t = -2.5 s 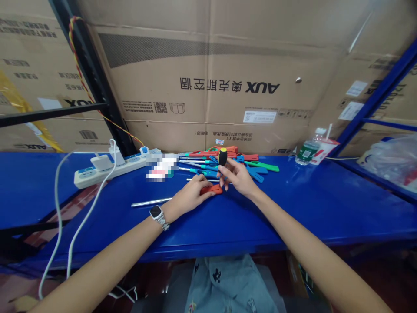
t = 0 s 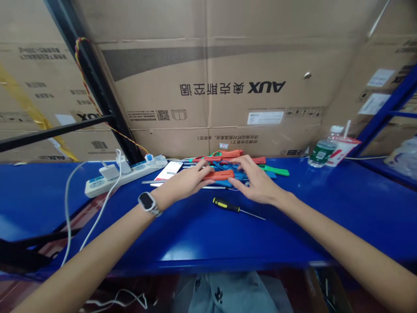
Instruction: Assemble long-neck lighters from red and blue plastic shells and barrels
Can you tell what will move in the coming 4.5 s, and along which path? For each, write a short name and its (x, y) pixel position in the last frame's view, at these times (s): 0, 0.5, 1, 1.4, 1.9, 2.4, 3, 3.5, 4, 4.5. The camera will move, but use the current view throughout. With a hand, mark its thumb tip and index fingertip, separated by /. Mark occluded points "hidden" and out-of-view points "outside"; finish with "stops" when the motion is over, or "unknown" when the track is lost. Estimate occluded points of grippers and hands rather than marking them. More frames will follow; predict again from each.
red long-neck lighter: (208, 177) (205, 158) (218, 156) (222, 158) (224, 158) (224, 158) (224, 158) (224, 158) (224, 158) hidden
blue plastic half shell: (257, 177) (257, 177) (257, 177) (257, 177) hidden hidden (251, 171) (249, 166) (225, 203) (225, 203)
left hand: (213, 181)/(213, 177) (198, 163)/(203, 155) (214, 159)/(218, 152) (221, 158)/(226, 151) (225, 179)/(225, 179) (223, 185)/(223, 187) (224, 169)/(225, 166) (242, 167)/(245, 158) (212, 195)/(208, 199) (247, 182)/(247, 181)
right hand: (227, 180)/(225, 165) (233, 155)/(230, 152) (237, 154)/(231, 150) (241, 151)/(238, 147) (250, 181)/(245, 178) (252, 181)/(246, 181) (255, 174)/(250, 167) (250, 168)/(241, 165) (238, 195)/(235, 195) (263, 181)/(260, 182)

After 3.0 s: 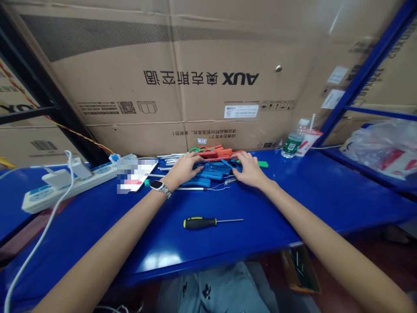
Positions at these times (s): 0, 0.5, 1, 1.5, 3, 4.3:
blue plastic half shell: (229, 166) (226, 161) (204, 201) stops
thin white wire: (220, 189) (220, 189) (211, 189) hidden hidden (204, 159)
left hand: (202, 166)/(203, 162) (217, 164)/(220, 154) (188, 195)/(185, 200) (225, 178)/(225, 177) (153, 179)/(156, 181) (173, 176)/(176, 176)
right hand: (233, 169)/(228, 162) (226, 164)/(217, 162) (215, 192)/(213, 192) (240, 176)/(238, 176) (167, 179)/(175, 177) (187, 173)/(194, 171)

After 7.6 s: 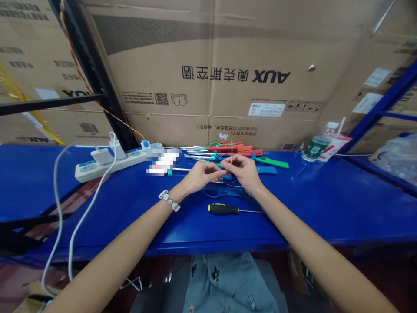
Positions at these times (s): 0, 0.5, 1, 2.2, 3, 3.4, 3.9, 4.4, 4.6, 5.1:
silver metal barrel: hidden hidden hidden (212, 188) (210, 180) (211, 181) (211, 175) (211, 176) (212, 176) (207, 173)
thin white wire: (231, 156) (216, 157) (220, 159) (225, 190) (226, 185) (229, 185) (226, 176) stops
left hand: (228, 174)/(223, 178) (225, 173)/(221, 177) (221, 171)/(221, 174) (217, 191)/(216, 193) (210, 181)/(215, 182) (211, 182)/(212, 184) (216, 176)/(214, 179) (216, 177)/(219, 179) (217, 178)/(221, 180) (225, 178)/(223, 179)
right hand: (219, 163)/(224, 165) (217, 170)/(219, 166) (220, 171)/(219, 168) (230, 195)/(224, 194) (231, 197)/(224, 193) (234, 185)/(231, 184) (229, 179)/(228, 181) (228, 180)/(225, 182) stops

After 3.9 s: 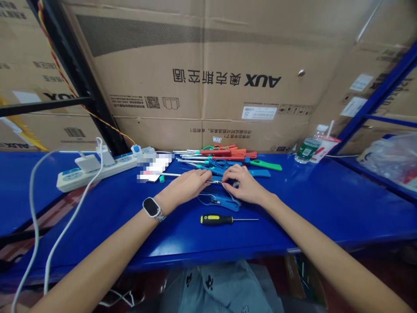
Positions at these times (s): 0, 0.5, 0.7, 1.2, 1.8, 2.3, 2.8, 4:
silver metal barrel: (205, 182) (205, 182) (205, 182) (201, 180) (195, 177) (196, 180) (198, 183) (197, 186)
thin white wire: (220, 182) (220, 184) (220, 183) (220, 183) (216, 177) (215, 177) (219, 183) (214, 188)
small metallic igniter: hidden hidden hidden hidden (228, 185) (224, 186) (228, 190) (223, 192)
left hand: (210, 181)/(208, 185) (210, 183)/(213, 184) (211, 184)/(215, 185) (219, 184)/(217, 185) (208, 177)/(207, 181) (211, 184)/(208, 183) (219, 187)/(216, 192) (217, 196)/(216, 196)
right hand: (223, 184)/(222, 186) (222, 185)/(219, 187) (220, 186)/(218, 188) (219, 187)/(220, 189) (225, 191)/(223, 186) (225, 191)/(220, 186) (223, 192)/(219, 187) (222, 195)/(218, 191)

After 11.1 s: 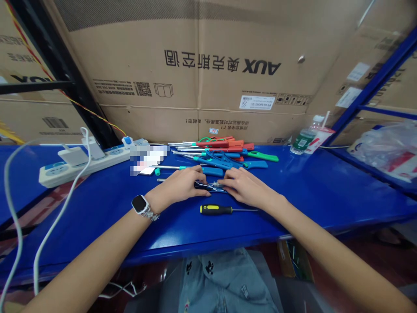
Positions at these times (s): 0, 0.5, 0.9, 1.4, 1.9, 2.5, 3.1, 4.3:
blue plastic half shell: (213, 189) (213, 188) (213, 188) (213, 188) (218, 188) (215, 186) (213, 184) (204, 186)
thin white wire: (206, 185) (207, 184) (207, 184) (208, 187) (210, 188) (209, 179) (209, 178) (195, 183)
small metallic igniter: (216, 186) (215, 186) (216, 186) (216, 186) (220, 185) (217, 184) (216, 181) (200, 182)
left hand: (210, 194)/(204, 187) (210, 194)/(204, 187) (211, 194)/(204, 188) (213, 192)/(213, 183) (215, 190)/(211, 186) (207, 191)/(202, 183) (209, 193)/(206, 179) (187, 186)/(194, 184)
right hand: (223, 187)/(218, 185) (221, 192)/(216, 185) (220, 190)/(213, 183) (221, 193)/(213, 182) (232, 189)/(223, 182) (224, 189)/(222, 185) (221, 182)/(216, 177) (201, 183)/(201, 185)

